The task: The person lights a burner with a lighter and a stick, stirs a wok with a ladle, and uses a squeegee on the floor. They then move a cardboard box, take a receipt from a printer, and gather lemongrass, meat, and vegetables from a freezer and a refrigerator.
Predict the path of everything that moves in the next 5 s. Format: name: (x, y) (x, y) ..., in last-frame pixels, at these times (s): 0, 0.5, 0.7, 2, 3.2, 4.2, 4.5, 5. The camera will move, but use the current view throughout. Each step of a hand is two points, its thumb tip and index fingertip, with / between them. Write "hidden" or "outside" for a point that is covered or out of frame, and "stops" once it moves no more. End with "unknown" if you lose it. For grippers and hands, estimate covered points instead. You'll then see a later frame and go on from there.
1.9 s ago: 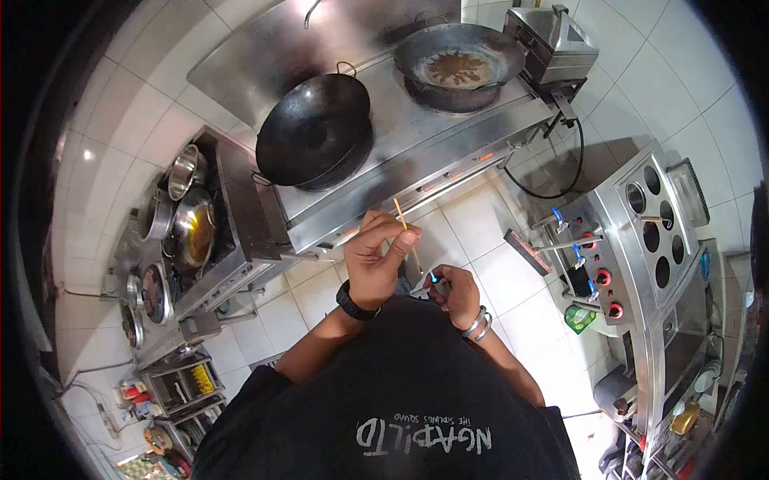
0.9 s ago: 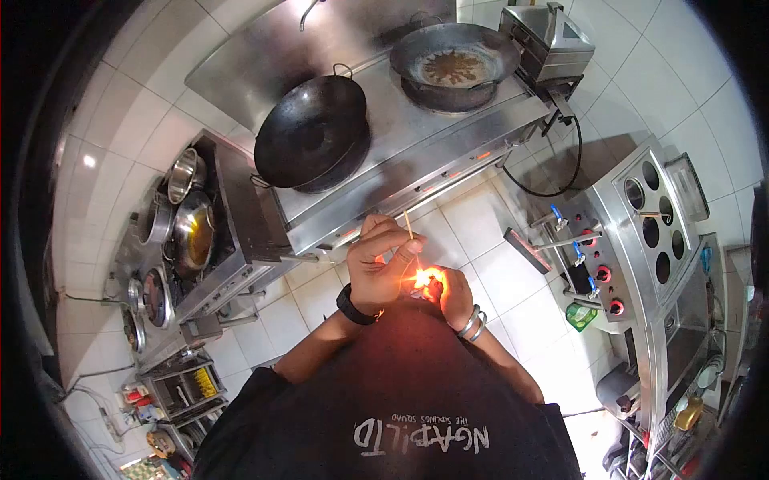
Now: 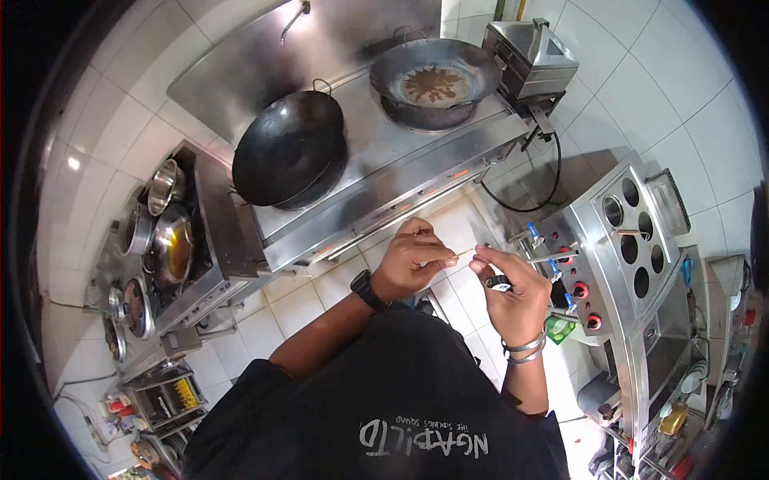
thin wooden stick: (464, 253) (497, 143) (476, 78) (467, 18) (517, 37) (480, 60) hidden hidden
small lighter: (499, 283) (534, 149) (513, 142) (480, 75) (554, 46) (505, 66) hidden hidden
wok with brown residue: (435, 76) (435, 76) (435, 76) (435, 76) (435, 76) (432, 44) (428, 42) (424, 41)
left hand: (451, 260)/(454, 257) (494, 153)/(497, 151) (480, 83)/(483, 83) (473, 18)/(469, 19) (476, 56)/(471, 48) (459, 23)/(452, 23) (454, 18)/(447, 17) (450, 11)/(443, 11)
right hand: (483, 267)/(486, 250) (517, 132)/(523, 131) (519, 128)/(509, 135) (476, 62)/(468, 66) (540, 45)/(538, 36) (494, 62)/(496, 61) (463, 86)/(465, 87) (458, 96)/(461, 95)

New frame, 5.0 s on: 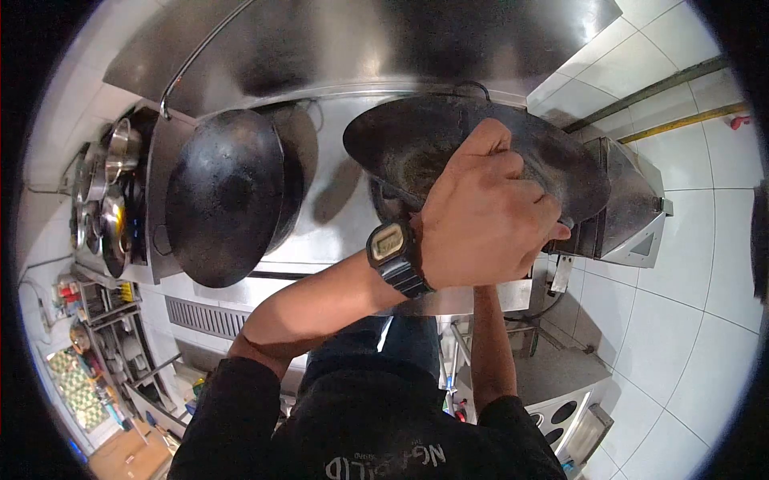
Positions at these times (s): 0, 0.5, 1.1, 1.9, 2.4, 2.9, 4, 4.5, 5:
wok with brown residue: (475, 156) (469, 149) (468, 160) (563, 221) (523, 204) (543, 225) (521, 203) (516, 201) (515, 198)
left hand: (550, 224)/(532, 215) (548, 233)/(529, 221) (532, 231)/(520, 225) (553, 240)/(546, 223) (539, 229)/(526, 205) (539, 254)/(537, 238) (537, 243)/(536, 222) (535, 246)/(534, 227) (532, 251)/(533, 233)
right hand: (477, 227)/(482, 227) (475, 231)/(481, 229) (487, 233)/(493, 231) (420, 308)/(417, 314) (403, 284)/(409, 283) (409, 291)/(412, 292) (409, 287)/(415, 287) stops

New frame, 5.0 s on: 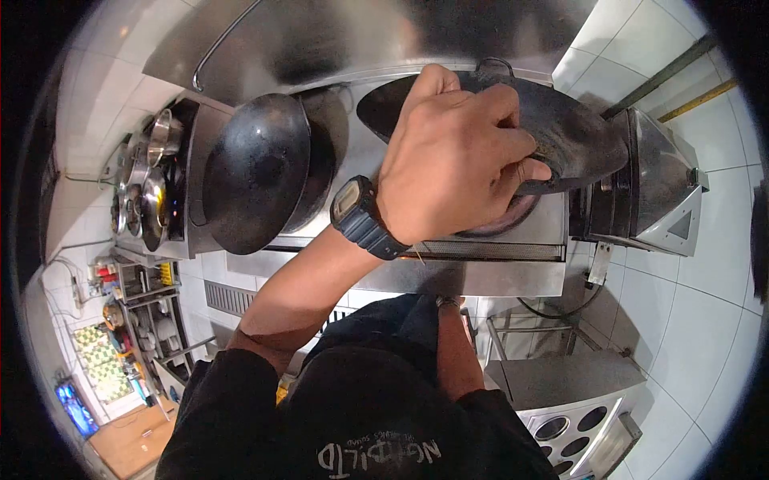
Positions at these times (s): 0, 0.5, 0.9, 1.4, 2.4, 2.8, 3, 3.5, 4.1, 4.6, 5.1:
thin wooden stick: (419, 256) (419, 256) (419, 256) (419, 256) (419, 256) (419, 256) (419, 256) (419, 256) (421, 228) (289, 256) (237, 249)
wok with brown residue: (511, 130) (500, 124) (499, 121) (494, 117) (449, 132) (465, 177) stops
metal swivel faucet spout: (223, 35) (223, 35) (223, 35) (223, 35) (223, 35) (223, 35) (223, 35) (230, 37) outside outside outside
left hand: (527, 172)/(522, 148) (536, 165)/(525, 150) (536, 153)/(518, 149) (524, 142)/(514, 141) (517, 234)/(508, 219) (478, 294)/(477, 285) (470, 299)/(470, 293) (409, 313)/(403, 303) (419, 247)/(421, 246) (294, 271)/(294, 268) (236, 259)/(236, 261)
right hand: (438, 270)/(446, 270) (438, 271)/(447, 270) (438, 270)/(447, 269) (438, 271)/(447, 269) (473, 315)/(485, 313) (630, 311)/(616, 288) (601, 158)/(572, 87) (206, 63)/(214, 33) (308, 27)/outside (434, 1)/outside (432, 8)/outside

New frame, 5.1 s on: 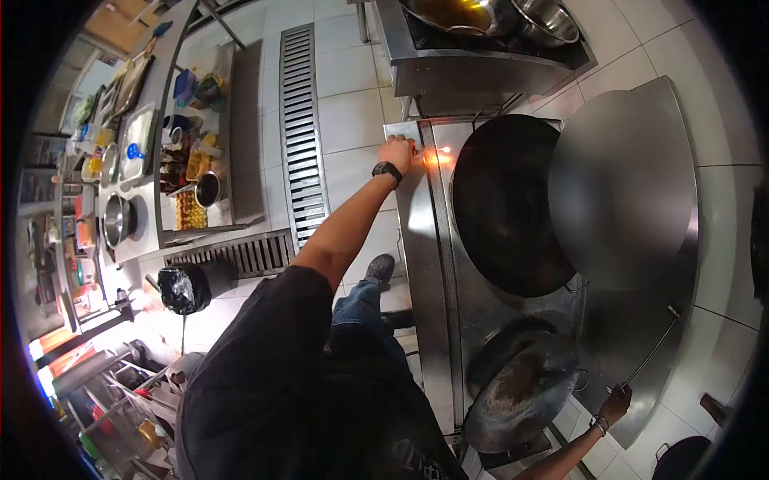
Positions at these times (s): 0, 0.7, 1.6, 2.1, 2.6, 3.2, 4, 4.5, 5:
metal swivel faucet spout: (650, 353) (650, 352) (669, 357) (663, 368) (670, 356) (673, 354) (665, 355) stops
left hand: (414, 148)/(411, 148) (387, 224)/(382, 229) (389, 222)/(394, 241) (394, 221)/(398, 227) (409, 259)/(399, 260) (414, 307)/(418, 315) (367, 249)/(369, 256) (388, 185)/(380, 183) (428, 153)/(424, 146)
right hand: (620, 383)/(626, 380) (616, 380)/(613, 383) (647, 398)/(653, 390) (646, 399)/(650, 391) (649, 397)/(651, 392) (651, 394)/(658, 386) (649, 387)/(646, 387) stops

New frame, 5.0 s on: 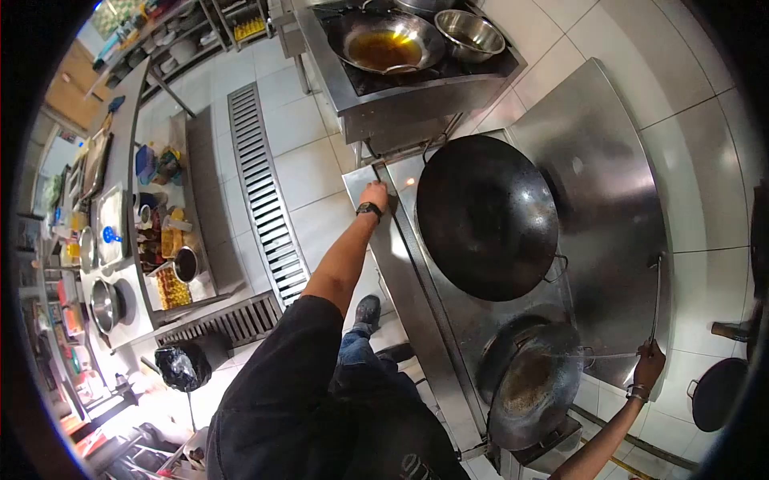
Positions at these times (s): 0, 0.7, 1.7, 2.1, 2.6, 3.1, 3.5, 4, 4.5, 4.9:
thin wooden stick: (389, 187) (384, 345) hidden hidden hidden hidden hidden hidden hidden hidden
wok with brown residue: (536, 384) (536, 384) (536, 384) (536, 384) (539, 391) (532, 397) (528, 451) stops
left hand: (388, 193)/(382, 186) (344, 328)/(353, 333) (383, 193)/(379, 188) (461, 357)/(466, 348) (490, 444)/(492, 435) (494, 431)/(500, 419) (387, 395)/(374, 394) (335, 437)/(335, 417) (334, 463)/(338, 436) (337, 457)/(346, 441)
right hand: (646, 340)/(646, 341) (649, 338)/(645, 343) (647, 334)/(644, 341) (646, 333)/(643, 339) (645, 328)/(641, 332) (651, 322)/(654, 314) (650, 322)/(650, 318) (652, 318)/(650, 315) (645, 312)/(644, 309) (651, 313)/(648, 314)

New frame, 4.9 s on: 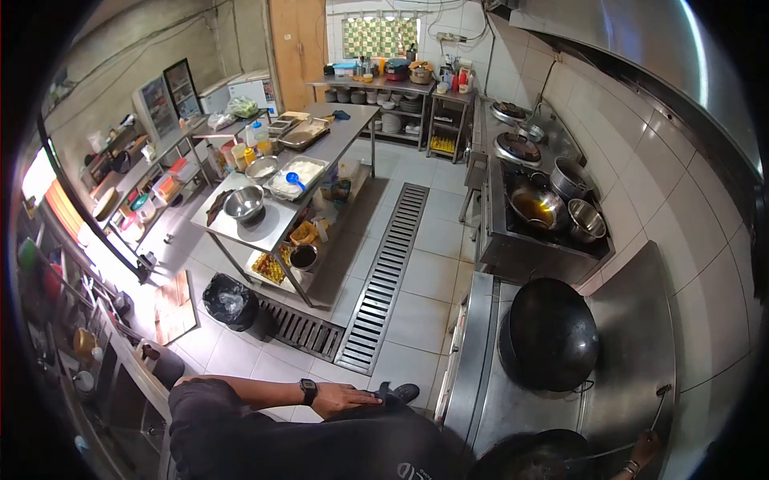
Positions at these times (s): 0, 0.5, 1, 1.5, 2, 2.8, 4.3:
left hand: (348, 417)/(376, 403) (344, 420)/(380, 404) (345, 420)/(374, 409) (343, 424)/(382, 409) stops

